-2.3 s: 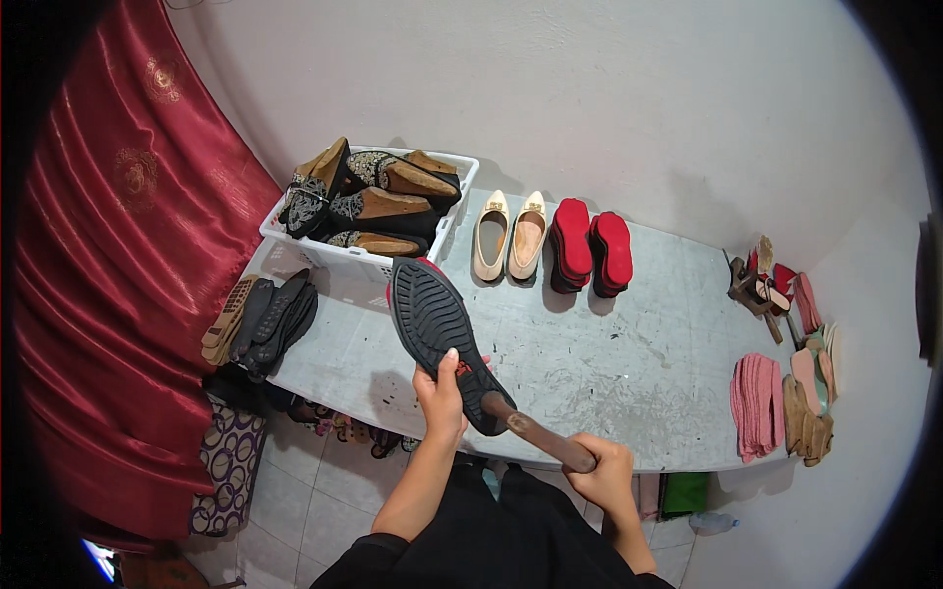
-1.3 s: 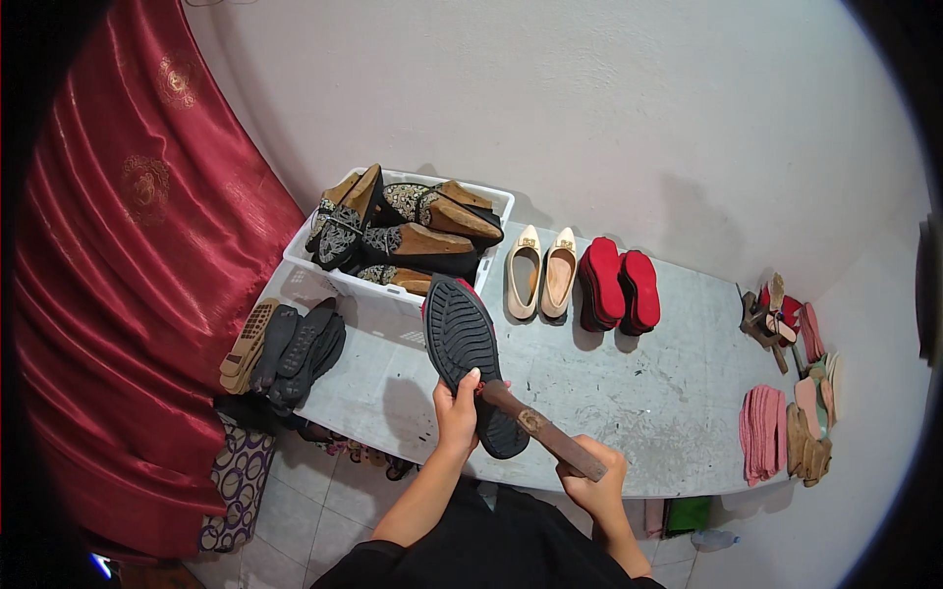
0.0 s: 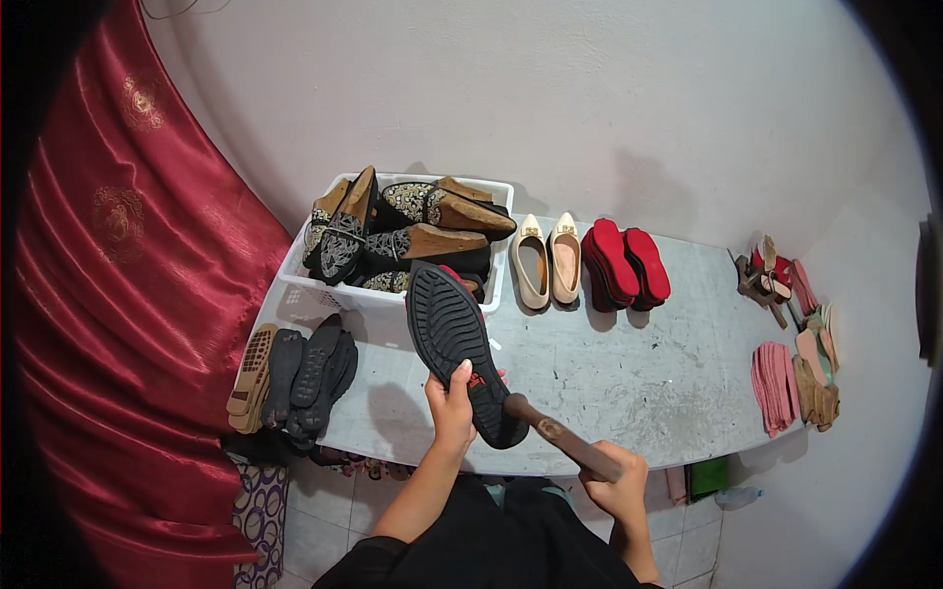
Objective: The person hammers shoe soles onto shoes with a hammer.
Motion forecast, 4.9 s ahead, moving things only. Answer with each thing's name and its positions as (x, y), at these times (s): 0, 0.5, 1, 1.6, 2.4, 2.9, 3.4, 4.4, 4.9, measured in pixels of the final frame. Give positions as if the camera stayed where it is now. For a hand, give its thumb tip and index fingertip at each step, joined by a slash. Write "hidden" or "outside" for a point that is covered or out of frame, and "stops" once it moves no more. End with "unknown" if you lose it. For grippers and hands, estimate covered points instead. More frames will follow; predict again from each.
black and red shoe sole: (461, 350) (482, 360) (507, 371) (525, 379) (523, 376) (520, 375) (529, 387) (503, 382) (499, 386)
hammer with wooden handle: (569, 442) (568, 428) (589, 407) (599, 381) (558, 453) (556, 453) (590, 409) (564, 425) (569, 433)
left hand: (467, 362)/(472, 352) (487, 372)/(484, 357) (517, 392)/(514, 374) (531, 403)/(530, 389) (523, 398)/(511, 384) (525, 397)/(514, 393) (536, 405)/(532, 389) (521, 395)/(515, 380) (522, 397)/(515, 379)
right hand: (587, 469)/(588, 458) (591, 454)/(592, 443) (588, 438)/(598, 424) (594, 416)/(601, 400) (569, 459)/(579, 450) (565, 468)/(578, 457) (575, 432)/(584, 423) (576, 442)/(581, 436) (572, 446)/(577, 444)

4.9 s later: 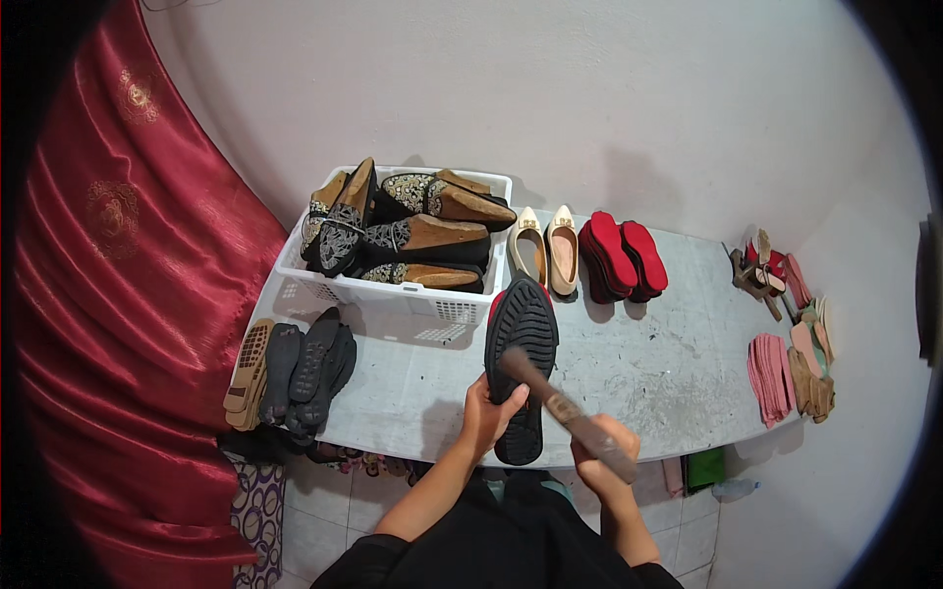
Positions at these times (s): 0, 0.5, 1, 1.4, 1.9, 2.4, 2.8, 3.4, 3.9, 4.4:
black and red shoe sole: (504, 375) (518, 369) (505, 364) (519, 364) (503, 356) (486, 347) (484, 344) (466, 339) (459, 341) (481, 349)
hammer with wooden handle: (575, 421) (587, 397) (578, 425) (583, 371) (570, 410) (559, 440) (543, 463) (551, 471) (553, 459) (556, 447)
left hand: (527, 386)/(519, 369) (526, 384)/(519, 373) (522, 382)/(514, 368) (527, 382)/(521, 369) (509, 365)/(503, 352) (494, 358)/(490, 346) (492, 356)/(486, 346) (474, 350)/(469, 341) (467, 350)/(459, 341) (491, 363)/(484, 350)
right hand: (578, 434)/(583, 432) (589, 421)/(598, 414) (585, 443)/(590, 439) (593, 408)/(597, 394) (583, 433)/(585, 425) (566, 459)/(574, 448) (567, 476)/(567, 460) (573, 486)/(571, 471) (577, 472)/(576, 463) (579, 463)/(581, 453)

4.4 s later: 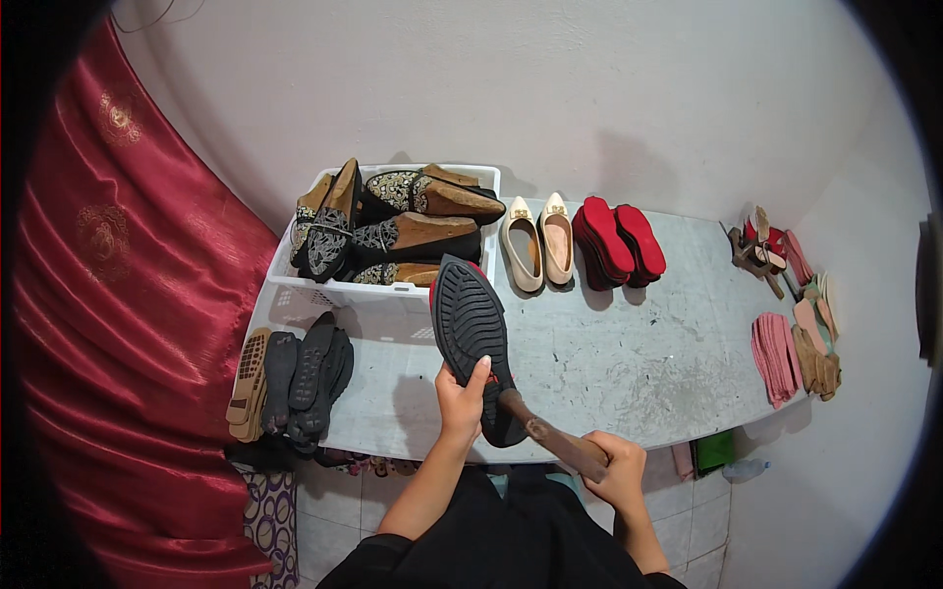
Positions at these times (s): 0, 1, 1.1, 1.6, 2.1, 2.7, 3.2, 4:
black and red shoe sole: (476, 346) (517, 366) (514, 364) (508, 367) (524, 357) (517, 374) (533, 366) (499, 360)
hammer with wooden handle: (558, 442) (584, 351) (569, 349) (555, 380) (558, 410) (565, 392) (587, 331) (569, 405)
left hand: (486, 359)/(479, 347) (525, 381)/(523, 371) (523, 381)/(520, 371) (521, 377)/(519, 363) (523, 377)/(514, 367) (536, 384)/(531, 371) (540, 382)/(535, 373) (521, 369)/(515, 361)
right hand: (582, 457)/(584, 447) (587, 387)/(593, 373) (585, 386)/(590, 368) (577, 407)/(581, 396) (581, 434)/(583, 425) (588, 417)/(591, 409) (592, 380)/(599, 367) (592, 426)/(594, 419)

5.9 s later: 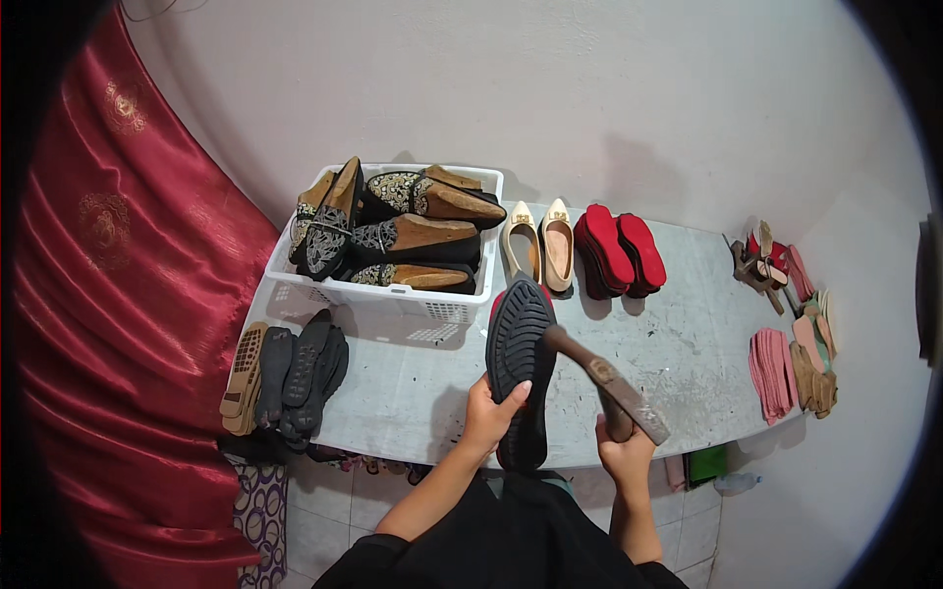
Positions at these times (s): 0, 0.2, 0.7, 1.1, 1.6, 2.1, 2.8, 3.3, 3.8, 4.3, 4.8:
black and red shoe sole: (520, 368) (513, 367) (495, 356) (477, 354) (465, 347) (472, 348) (497, 363) (530, 379) (511, 382) (520, 375) (510, 376)
hammer with wooden handle: (610, 386) (591, 414) (564, 446) (546, 463) (559, 469) (557, 446) (582, 405) (601, 350) (557, 400) (577, 386) (567, 402)
left hand: (528, 384)/(525, 371) (521, 382)/(519, 367) (502, 367)/(498, 353) (485, 366)/(482, 353) (473, 361)/(467, 349) (481, 362)/(477, 351) (505, 380)/(502, 365) (534, 395)/(530, 386) (524, 394)/(519, 384) stops
right hand: (607, 415)/(610, 409) (590, 441)/(596, 433) (581, 468)/(583, 457) (553, 479)/(567, 467) (570, 485)/(578, 475) (576, 467)/(577, 457) (583, 435)/(590, 426) (603, 398)/(608, 384) (579, 424)/(582, 415) (588, 421)/(590, 408) (591, 429)/(593, 423)

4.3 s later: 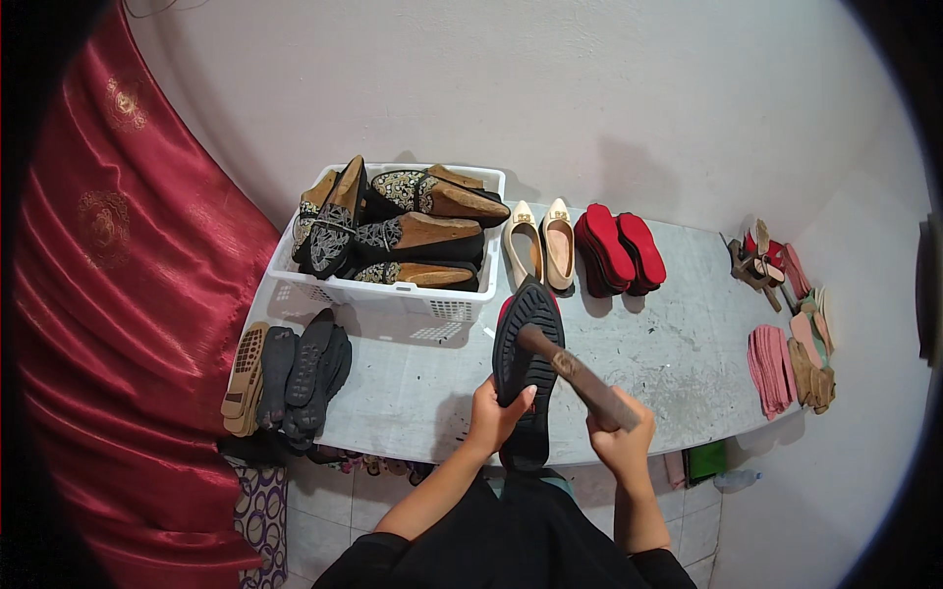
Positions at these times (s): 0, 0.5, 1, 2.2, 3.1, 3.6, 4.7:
black and red shoe sole: (528, 371) (518, 372) (529, 370) (495, 359) (494, 355) (496, 364) (535, 382)
hammer with wooden handle: (585, 381) (576, 397) (560, 423) (558, 452) (578, 457) (570, 437) (607, 343)
left hand: (532, 387)/(528, 382) (528, 387)/(522, 378) (526, 389)/(519, 380) (502, 370)/(500, 358) (502, 367)/(499, 355) (503, 374)/(501, 363) (540, 399)/(534, 391)
right hand: (596, 415)/(598, 403) (599, 424)/(601, 417) (590, 441)/(592, 432) (584, 471)/(584, 461) (600, 481)/(598, 469) (590, 459)/(591, 450) (611, 394)/(616, 378)

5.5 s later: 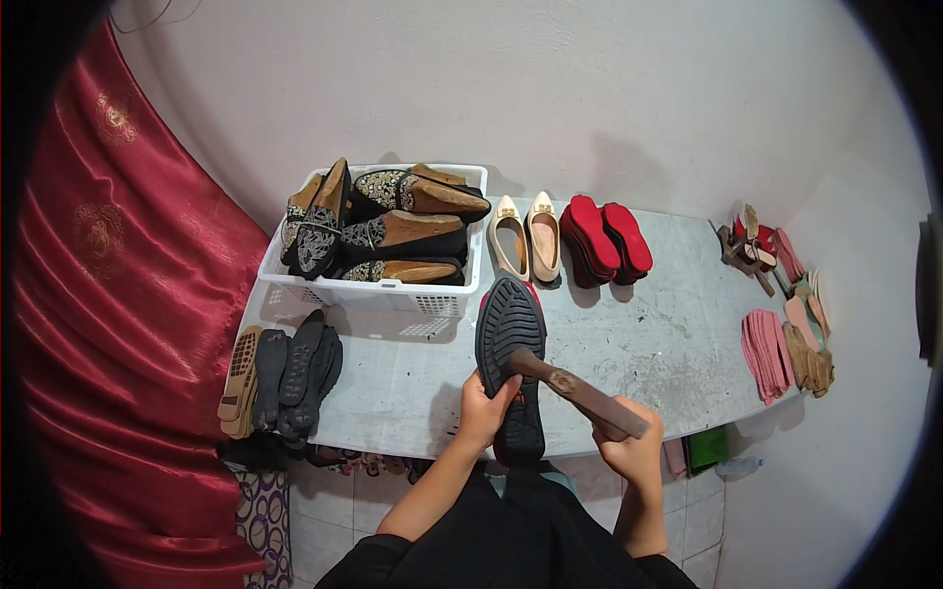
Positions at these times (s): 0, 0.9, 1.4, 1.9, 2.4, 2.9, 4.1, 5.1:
black and red shoe sole: (505, 367) (473, 350) (458, 346) (464, 349) (480, 347) (489, 360) (608, 317) (621, 246)
hammer with wooden handle: (586, 396) (563, 456) (597, 393) (562, 389) (554, 409) (581, 419) (581, 419) hidden
left hand: (519, 379)/(516, 364) (482, 359)/(478, 348) (467, 354)/(464, 345) (467, 358)/(469, 350) (480, 353)/(489, 349) (496, 370)/(504, 342) (600, 291)/(590, 281) (609, 237)/(588, 228)
right hand: (604, 427)/(603, 414) (589, 467)/(591, 457) (597, 428)/(606, 413) (563, 406)/(584, 403) (552, 421)/(574, 411) (525, 435)/(526, 400) (618, 371)/(619, 366) (635, 261)/(643, 259)

